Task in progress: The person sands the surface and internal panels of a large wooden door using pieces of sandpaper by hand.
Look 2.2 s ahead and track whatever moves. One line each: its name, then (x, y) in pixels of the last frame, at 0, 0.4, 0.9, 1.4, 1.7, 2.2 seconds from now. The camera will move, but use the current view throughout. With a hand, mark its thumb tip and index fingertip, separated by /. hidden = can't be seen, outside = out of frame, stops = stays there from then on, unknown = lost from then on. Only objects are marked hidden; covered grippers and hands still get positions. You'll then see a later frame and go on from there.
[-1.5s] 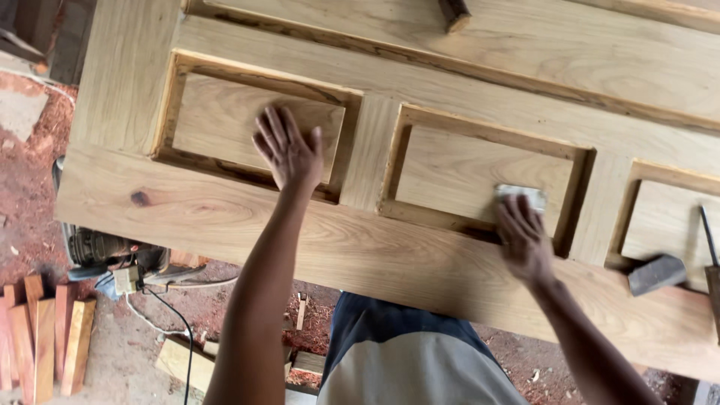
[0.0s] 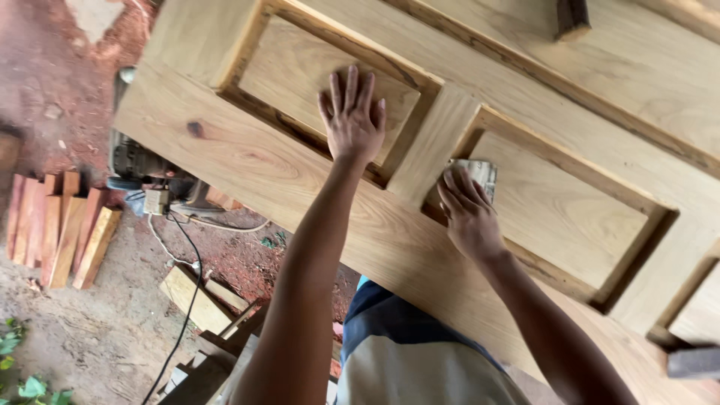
folded whitish sandpaper piece: (474, 179) (485, 182) (501, 218) (559, 236) (569, 242) (550, 224)
left hand: (383, 100)/(371, 73) (384, 100)/(371, 73) (385, 101)/(372, 74) (391, 104)/(375, 68) (386, 98)/(373, 65) (381, 82)/(366, 55)
right hand: (462, 210)/(445, 188) (480, 213)/(463, 199) (472, 238)/(504, 202) (529, 243)/(524, 225) (528, 247)/(524, 234) (517, 230)/(504, 222)

